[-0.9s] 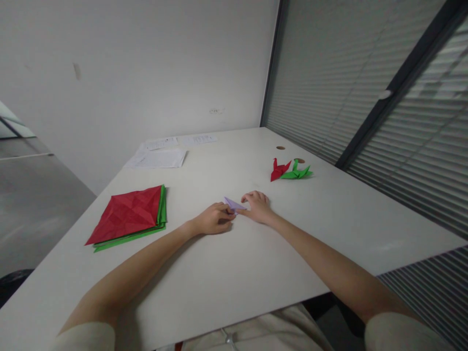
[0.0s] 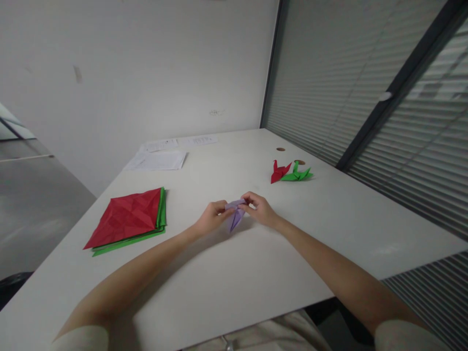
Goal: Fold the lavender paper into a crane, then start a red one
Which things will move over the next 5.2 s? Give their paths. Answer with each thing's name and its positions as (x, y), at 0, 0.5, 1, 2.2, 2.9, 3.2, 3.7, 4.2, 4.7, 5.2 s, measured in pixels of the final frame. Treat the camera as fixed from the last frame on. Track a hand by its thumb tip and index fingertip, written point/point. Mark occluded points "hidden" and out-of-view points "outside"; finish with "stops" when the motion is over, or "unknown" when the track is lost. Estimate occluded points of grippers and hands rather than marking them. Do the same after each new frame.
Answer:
lavender origami paper: (236, 214) (238, 219) (233, 216) (229, 209) (232, 214) (233, 214) (243, 213) (241, 215) stops
left hand: (236, 211)/(235, 216) (238, 219)/(240, 201) (228, 211)/(233, 199) (224, 212)/(227, 199) (235, 228)/(239, 216) (233, 221)/(239, 215) (232, 222)/(237, 218) (233, 222)/(232, 220) (230, 221)/(232, 212) (230, 223)/(231, 210)
right hand: (239, 205)/(240, 204) (241, 208)/(243, 209) (240, 206)/(236, 204) (237, 219)/(232, 218) (238, 220)/(236, 222) (238, 219)/(234, 218) (249, 206)/(242, 208) (251, 211)/(240, 211) (247, 211)/(241, 206) (239, 214)/(239, 209)

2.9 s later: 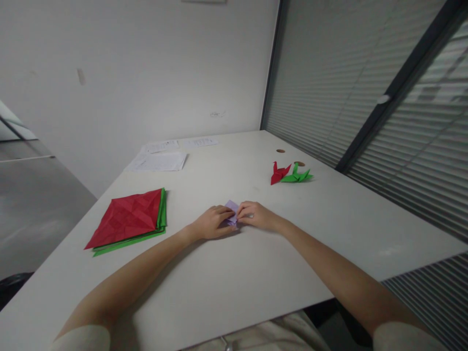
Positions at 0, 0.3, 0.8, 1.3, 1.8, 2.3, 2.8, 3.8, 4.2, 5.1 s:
lavender origami paper: (233, 214) (233, 215) (243, 214) (241, 216) (242, 216) (240, 215) (238, 217) (233, 211) (235, 212) (236, 222)
left hand: (235, 229)/(239, 216) (233, 222)/(239, 216) (232, 223)/(237, 219) (233, 223)/(232, 221) (230, 222)/(232, 213) (231, 223)/(231, 211) (229, 224)/(229, 210) (236, 221)/(234, 199) (231, 214)/(231, 202) (227, 214)/(234, 213)
right hand: (238, 221)/(236, 223) (238, 220)/(234, 219) (249, 207)/(242, 209) (251, 212)/(240, 212) (247, 212)/(242, 206) (239, 215)/(239, 210) (240, 220)/(236, 213) (241, 217)/(230, 205) (241, 204)/(245, 199) (240, 212)/(234, 212)

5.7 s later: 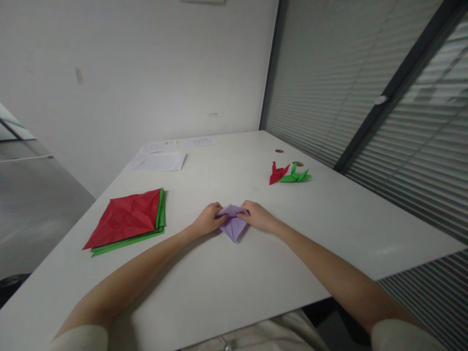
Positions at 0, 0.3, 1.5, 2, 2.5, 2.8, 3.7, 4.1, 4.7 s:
lavender origami paper: (233, 221) (232, 220) (233, 226) (230, 224) (244, 220) (232, 207) stops
right hand: (237, 215)/(238, 218) (237, 211)/(241, 212) (236, 220)/(236, 217) (238, 214)/(240, 212) (241, 206)/(242, 207) (234, 223)/(232, 216) (238, 217)/(242, 223) (239, 212)/(244, 220) (236, 211)/(241, 218)

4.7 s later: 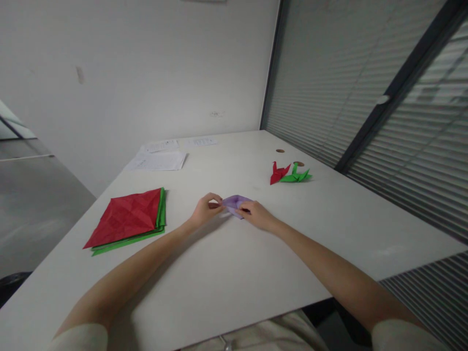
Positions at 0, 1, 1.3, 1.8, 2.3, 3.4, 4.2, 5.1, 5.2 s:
lavender origami paper: (235, 205) (234, 205) (234, 206) (241, 218) (246, 231) (243, 233) (247, 235) (226, 240) (225, 240)
left hand: (227, 208)/(221, 205) (222, 200)/(220, 203) (227, 205)/(225, 204) (227, 204)/(226, 205) (233, 213)/(233, 213) (231, 211)/(230, 213) (233, 214)/(231, 213) (231, 210)/(229, 208) (231, 209)/(229, 207)
right hand: (236, 211)/(241, 217) (235, 211)/(239, 219) (234, 212)/(238, 220) (238, 205)/(236, 198) (233, 210)/(235, 212) (232, 213)/(236, 213) (234, 212)/(234, 213) (232, 213)/(232, 217) (232, 212)/(232, 218)

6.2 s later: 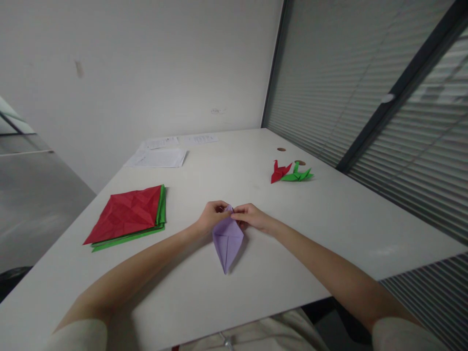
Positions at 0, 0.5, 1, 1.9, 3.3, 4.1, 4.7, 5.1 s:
lavender origami paper: (227, 239) (231, 239) (234, 238) (231, 239) (232, 239) (238, 238) (235, 237) (233, 238)

